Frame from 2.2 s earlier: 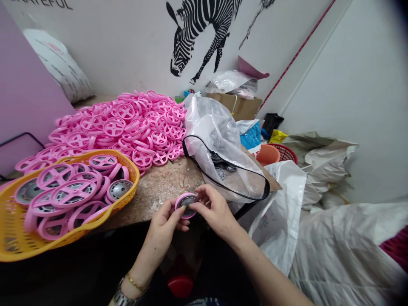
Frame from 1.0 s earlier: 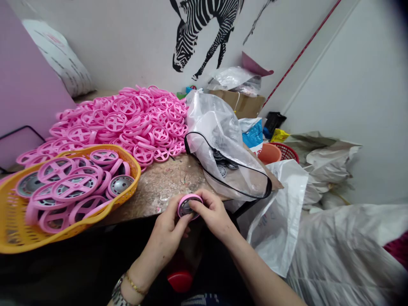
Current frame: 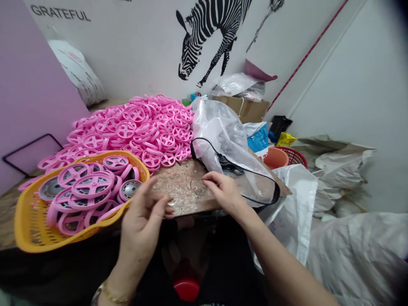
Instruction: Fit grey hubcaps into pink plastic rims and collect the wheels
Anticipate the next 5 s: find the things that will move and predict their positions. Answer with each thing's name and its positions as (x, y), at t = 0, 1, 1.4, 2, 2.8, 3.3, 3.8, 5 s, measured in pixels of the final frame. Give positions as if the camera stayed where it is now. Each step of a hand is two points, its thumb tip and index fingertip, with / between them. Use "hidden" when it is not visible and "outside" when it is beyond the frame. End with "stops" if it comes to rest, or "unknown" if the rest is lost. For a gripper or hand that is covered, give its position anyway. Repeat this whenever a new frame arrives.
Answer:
pink plastic rim: hidden (168, 182) (180, 198) (181, 203) (193, 205) (196, 206) (197, 207) hidden
left hand: (165, 196)/(153, 177) (168, 193)/(160, 184) (183, 197)/(180, 200) (186, 201)/(181, 205) (198, 206)/(194, 203) (196, 208)/(197, 206) (203, 215)/(202, 203) (124, 191)/(116, 173)
right hand: (205, 181)/(201, 182) (171, 179)/(174, 185) (217, 178)/(213, 181) (226, 178)/(228, 177) (204, 198)/(208, 201) (200, 206)/(197, 207) (200, 205)/(200, 208) (224, 171)/(219, 166)

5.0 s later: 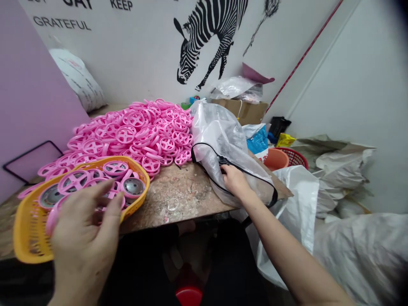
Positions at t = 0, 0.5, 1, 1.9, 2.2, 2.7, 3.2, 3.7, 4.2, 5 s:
pink plastic rim: hidden hidden hidden hidden hidden (179, 187) (178, 188) (189, 203) (197, 208) (196, 214)
grey hubcap: hidden hidden hidden (227, 176) (230, 178) (214, 194) (202, 196) (200, 196) (197, 209) (196, 217)
left hand: (124, 198)/(116, 180) (185, 210)/(189, 205) (187, 171)/(188, 163) (186, 168)/(192, 164) (189, 188)/(197, 176) (188, 190)/(178, 175) (187, 186)/(179, 176) (187, 194)/(192, 191) (193, 203)/(201, 202) (195, 216)/(200, 207)
right hand: (224, 174)/(219, 169) (224, 170)/(221, 171) (231, 174)/(228, 171) (234, 176)/(230, 175) (237, 179)/(233, 177) (225, 193)/(219, 190) (210, 197)/(210, 196) (205, 196)/(205, 185) (198, 209)/(194, 194) (198, 214)/(201, 213)

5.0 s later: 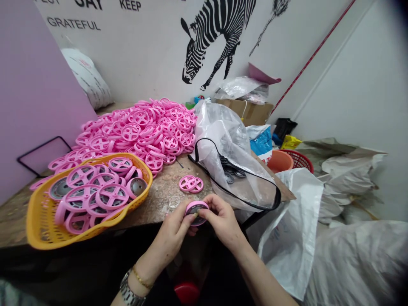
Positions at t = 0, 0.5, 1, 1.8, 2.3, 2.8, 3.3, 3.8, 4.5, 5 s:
pink plastic rim: (197, 212) (199, 210) (119, 174) (123, 165) stops
grey hubcap: (197, 215) (199, 214) (121, 174) (124, 164) stops
pink plastic rim: (188, 183) (188, 183) (186, 183) (187, 182) (184, 181) (184, 197) (186, 199) (187, 200) (195, 207) (195, 206)
grey hubcap: hidden hidden hidden hidden hidden hidden hidden (230, 167) (196, 202) (195, 205)
left hand: (196, 214)/(200, 205) (194, 218)/(194, 197) (121, 179)/(109, 157) (183, 199)/(179, 192) (180, 196)/(174, 190) (187, 199)/(182, 196) (188, 200)/(183, 198) (189, 201)/(186, 200) (196, 203)/(194, 204) (195, 205)/(195, 201)
right hand: (199, 211)/(202, 211) (195, 211)/(195, 212) (182, 193)/(186, 173) (185, 187)/(183, 186) (182, 190)/(180, 188) (221, 178)/(214, 179) (226, 180)/(224, 175) (236, 170)/(231, 168) (207, 210)/(195, 205) (205, 208)/(202, 190)

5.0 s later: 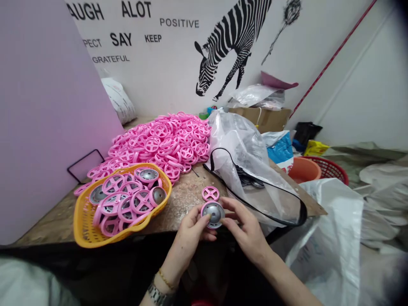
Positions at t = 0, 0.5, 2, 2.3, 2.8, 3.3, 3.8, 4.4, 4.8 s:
pink plastic rim: (212, 215) (216, 215) (163, 193) (148, 199) stops
grey hubcap: (213, 214) (216, 216) (165, 193) (148, 198) stops
pink plastic rim: (210, 194) (210, 194) (209, 194) (209, 194) (195, 199) (188, 205) (189, 205) stops
left hand: (213, 214)/(212, 210) (215, 219)/(218, 209) (172, 199)/(162, 180) (127, 190)/(118, 177) (192, 199)/(190, 195) (188, 198)/(188, 200) (189, 200)/(189, 200) (195, 203)/(192, 200) (195, 202)/(193, 200)
right hand: (223, 217)/(219, 199) (218, 218)/(216, 216) (205, 201)/(204, 189) (205, 199)/(208, 183) (193, 210)/(189, 187) (177, 169)/(176, 162) (184, 174)/(182, 172) (257, 180)/(255, 179) (253, 180)/(256, 177)

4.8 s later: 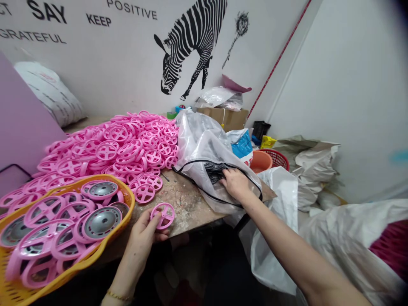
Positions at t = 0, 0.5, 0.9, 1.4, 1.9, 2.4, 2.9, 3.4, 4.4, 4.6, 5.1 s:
pink plastic rim: (163, 216) (169, 218) (172, 220) (180, 218) (186, 221) (187, 225) (187, 223) (187, 222) (191, 233) (191, 232) (192, 228)
grey hubcap: hidden hidden hidden (219, 180) (202, 208) (193, 219) (205, 207) (194, 225) (192, 231) stops
left hand: (165, 214)/(162, 211) (171, 217)/(168, 215) (175, 219)/(172, 217) (181, 216)/(180, 217) (184, 218)/(187, 217) (186, 220)/(190, 218) (188, 222)/(187, 221) (177, 216)/(189, 219) (189, 228)/(194, 227) (191, 230)/(193, 226) (195, 231)/(195, 222)
right hand: (222, 179)/(224, 176) (222, 180)/(225, 173) (223, 177)/(222, 178) (224, 179)/(224, 182) (209, 210)/(206, 212) (207, 223)/(200, 225) (214, 210)/(214, 209) (204, 223)/(205, 226) (207, 234)/(197, 237) (207, 230)/(195, 231) (198, 230)/(194, 224)

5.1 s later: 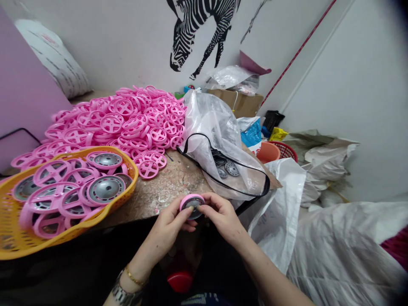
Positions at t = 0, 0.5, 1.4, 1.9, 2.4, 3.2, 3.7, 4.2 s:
pink plastic rim: (192, 205) (194, 206) (187, 203) (70, 184) (60, 201) (40, 232) stops
grey hubcap: (192, 208) (194, 210) (187, 207) (75, 184) (64, 201) (39, 238) stops
pink plastic rim: (149, 169) (149, 169) (149, 169) (149, 169) (146, 170) (176, 199) (176, 202) (183, 201)
left hand: (195, 207)/(196, 200) (197, 213)/(198, 201) (183, 212)/(181, 190) (90, 192)/(71, 167) unknown
right hand: (198, 206)/(195, 202) (199, 205)/(198, 208) (181, 207)/(183, 205) (157, 187)/(157, 175) (143, 178)/(145, 159) (187, 184)/(183, 183) (225, 174)/(218, 171) (212, 184)/(216, 185)

